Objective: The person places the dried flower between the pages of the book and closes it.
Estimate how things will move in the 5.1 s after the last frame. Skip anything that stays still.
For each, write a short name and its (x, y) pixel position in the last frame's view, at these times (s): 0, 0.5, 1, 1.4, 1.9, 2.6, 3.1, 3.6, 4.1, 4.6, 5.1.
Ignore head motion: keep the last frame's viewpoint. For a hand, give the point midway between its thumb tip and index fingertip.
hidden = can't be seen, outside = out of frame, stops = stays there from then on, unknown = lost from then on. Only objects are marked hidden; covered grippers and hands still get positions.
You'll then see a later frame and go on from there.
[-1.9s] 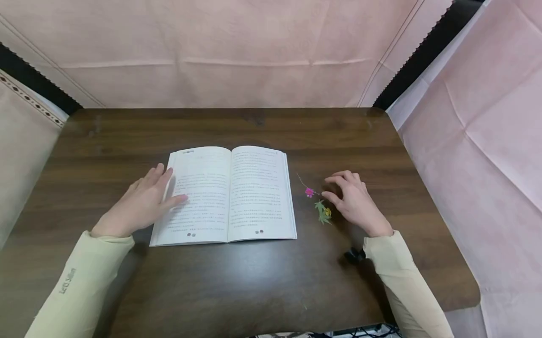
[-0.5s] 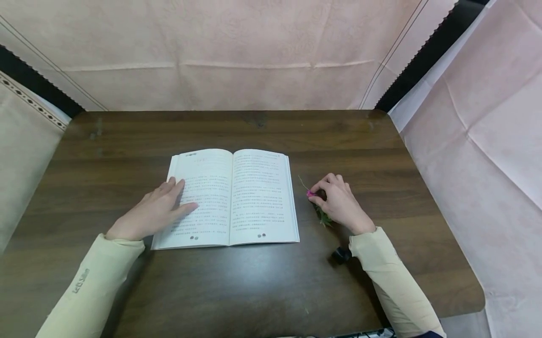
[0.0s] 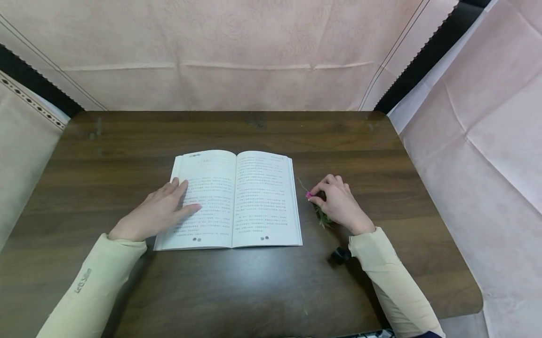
pink dried flower: (309, 195) (308, 195) (308, 195) (308, 196) (309, 196) (310, 194) (313, 191) (298, 184) (245, 181) (229, 189) (217, 200)
right hand: (308, 200) (308, 200) (306, 199) (306, 200) (307, 201) (307, 197) (311, 195) (297, 189) (246, 185) (229, 191) (216, 201)

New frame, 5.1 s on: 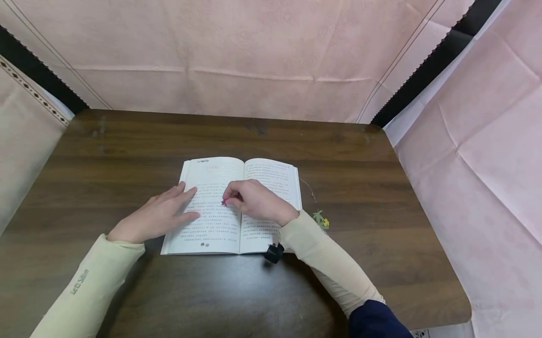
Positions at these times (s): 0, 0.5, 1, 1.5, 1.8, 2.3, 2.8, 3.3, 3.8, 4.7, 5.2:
pink dried flower: (224, 202) (216, 209) stops
right hand: (223, 203) (214, 208) (212, 209) (212, 210) (213, 208) (219, 203) (264, 184) (322, 189) (328, 196) (323, 201) (323, 203)

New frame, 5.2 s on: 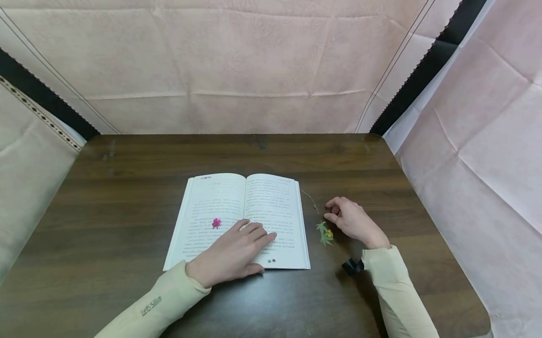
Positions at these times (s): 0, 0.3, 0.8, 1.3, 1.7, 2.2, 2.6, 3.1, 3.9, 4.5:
left hand: (268, 254) (268, 255) (270, 254) (269, 253) (266, 252) (263, 246) (244, 241) (242, 247) (260, 264) (260, 256)

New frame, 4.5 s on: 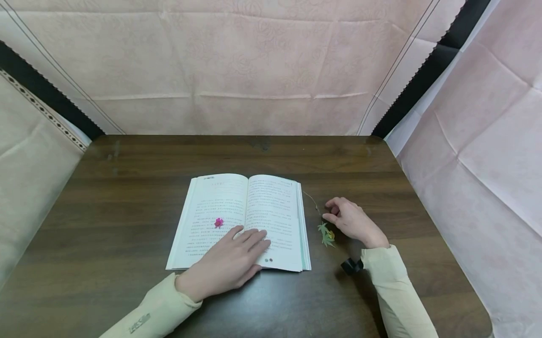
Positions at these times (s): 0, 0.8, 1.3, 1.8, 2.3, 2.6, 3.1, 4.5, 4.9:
green dried leaf: (323, 227) (323, 227) (323, 227) (323, 227) (324, 226) (324, 227) (325, 227) (296, 215) (273, 212)
left hand: (262, 256) (216, 231) (194, 237) stops
right hand: (323, 212) (324, 213) (324, 213) (324, 222) (322, 224) (323, 225) (324, 223) (300, 211) (276, 208)

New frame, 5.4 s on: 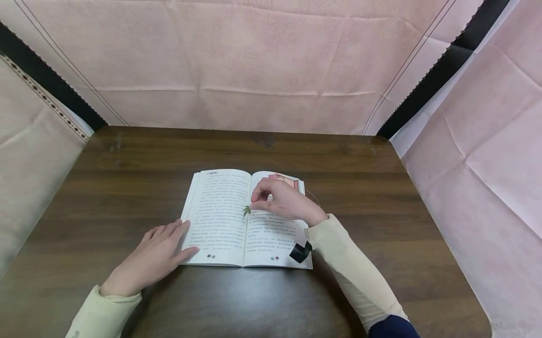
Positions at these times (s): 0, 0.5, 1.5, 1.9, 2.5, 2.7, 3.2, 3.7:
green dried leaf: (246, 210) (233, 210) (223, 214) stops
right hand: (251, 206) (238, 206) (228, 212) (225, 214) (225, 213) (225, 213) (226, 213) (240, 204)

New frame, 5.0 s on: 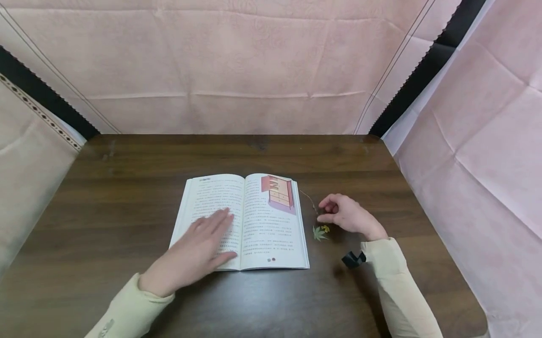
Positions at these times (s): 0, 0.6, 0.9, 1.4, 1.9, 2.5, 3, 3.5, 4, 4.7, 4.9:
green dried leaf: (319, 233) (317, 228) (316, 226) (315, 225) (316, 224) (315, 224) (314, 222) (316, 220) stops
left hand: (232, 236) (265, 259) (264, 255) (266, 258) (265, 253) (248, 240) (211, 233) (198, 236) stops
right hand: (317, 214) (314, 229) (314, 228) (314, 228) (314, 227) (314, 226) (313, 225) (316, 225) (316, 223) stops

